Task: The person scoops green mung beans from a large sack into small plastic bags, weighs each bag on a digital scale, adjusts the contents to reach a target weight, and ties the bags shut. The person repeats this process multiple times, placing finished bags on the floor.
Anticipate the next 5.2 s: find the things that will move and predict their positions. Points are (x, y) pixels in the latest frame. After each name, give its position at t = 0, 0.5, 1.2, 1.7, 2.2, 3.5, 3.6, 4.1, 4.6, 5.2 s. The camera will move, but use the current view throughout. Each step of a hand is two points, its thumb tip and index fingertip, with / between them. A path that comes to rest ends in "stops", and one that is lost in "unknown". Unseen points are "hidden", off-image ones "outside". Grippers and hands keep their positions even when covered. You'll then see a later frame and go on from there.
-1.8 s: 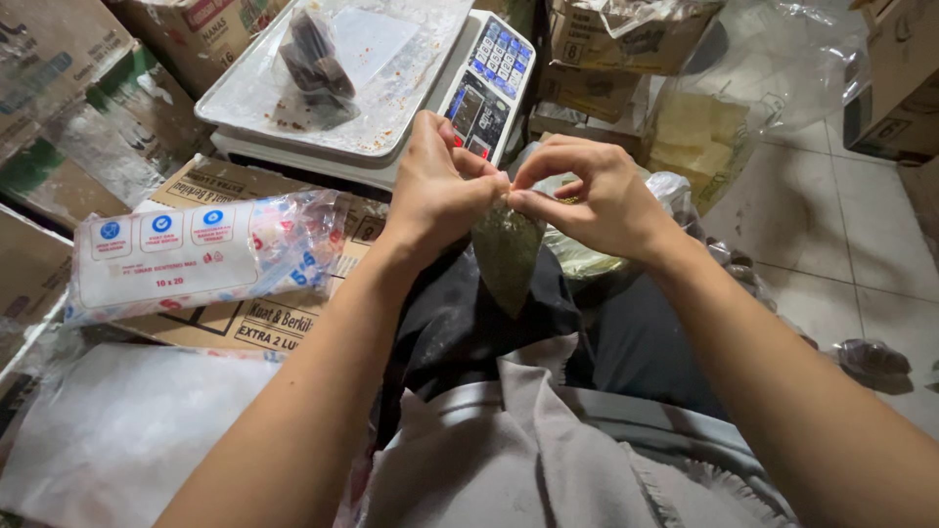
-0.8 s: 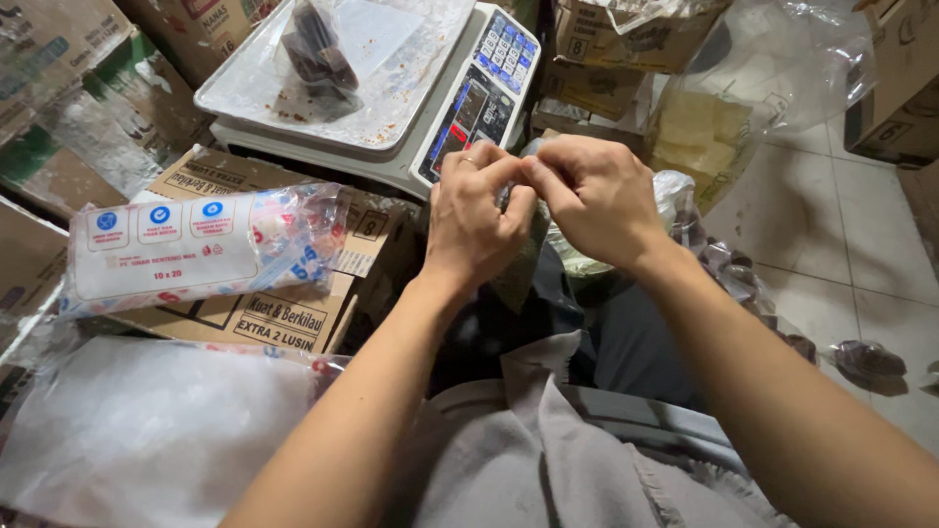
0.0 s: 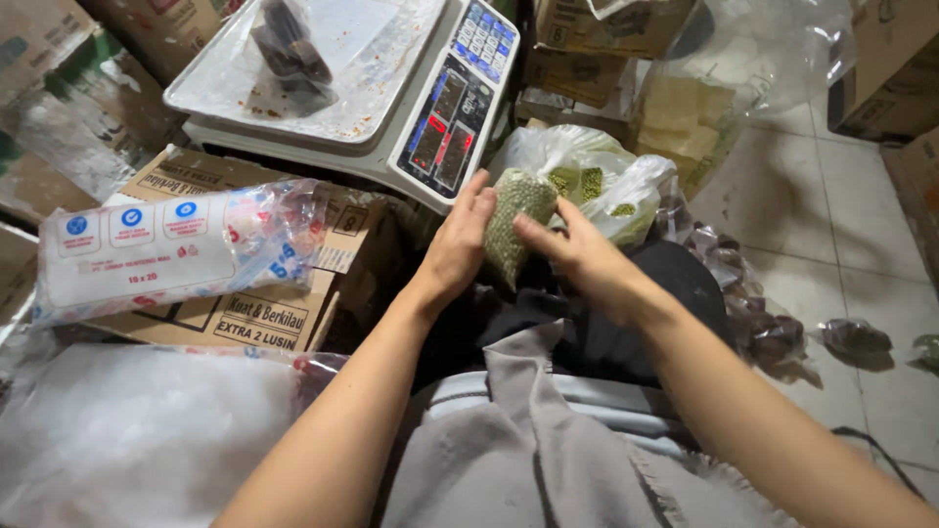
small filled bag of mung beans: (515, 220) (705, 225) (770, 481) outside outside outside outside outside hidden hidden
left hand: (491, 187)/(485, 166) (688, 184)/(715, 151) (803, 480)/(789, 468) outside outside (803, 245)/(826, 220) (708, 209)/(723, 198) (456, 216)/(456, 189) (284, 225)/(279, 219) (222, 248)/(196, 228)
right hand: (524, 222)/(527, 201) (750, 209)/(713, 201) (807, 468)/(771, 450) outside outside (833, 294)/(828, 283) (802, 265)/(800, 254) (493, 213)/(486, 207) (332, 240)/(317, 232) (264, 250)/(262, 246)

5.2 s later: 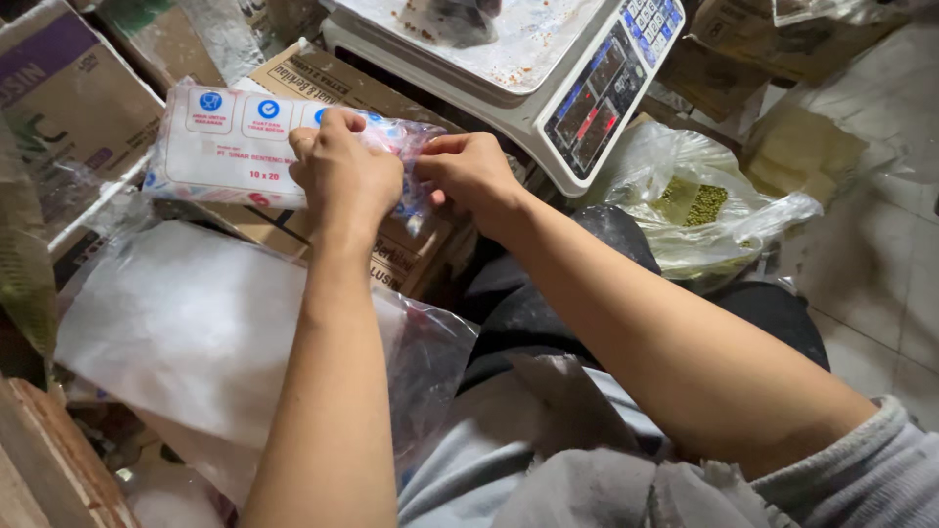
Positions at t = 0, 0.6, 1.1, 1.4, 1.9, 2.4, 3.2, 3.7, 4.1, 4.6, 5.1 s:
empty clear plastic bag: hidden hidden hidden hidden (506, 133) (837, 106) (671, 155) (618, 216) (638, 209) (790, 149) (873, 176)
empty clear plastic bag: hidden hidden hidden hidden hidden hidden (635, 141) (369, 149) (329, 213) (320, 220) (320, 220)
left hand: (374, 154)/(354, 125) (382, 157)/(343, 129) (415, 163)/(360, 124) (412, 163)/(370, 129) (399, 160)/(372, 127) (676, 152)/(680, 157) (552, 106)/(551, 112) (251, 115)/(246, 108) (298, 140)/(253, 100) (645, 171)/(626, 176) (724, 169)/(688, 139)
right hand: (417, 168)/(413, 163) (453, 169)/(450, 168) (463, 153)/(467, 161) (428, 166)/(437, 169) (626, 101)/(610, 104) outside (782, 173)/(769, 159) (709, 172)/(708, 149) (737, 178)/(728, 157) outside/(913, 72) outside

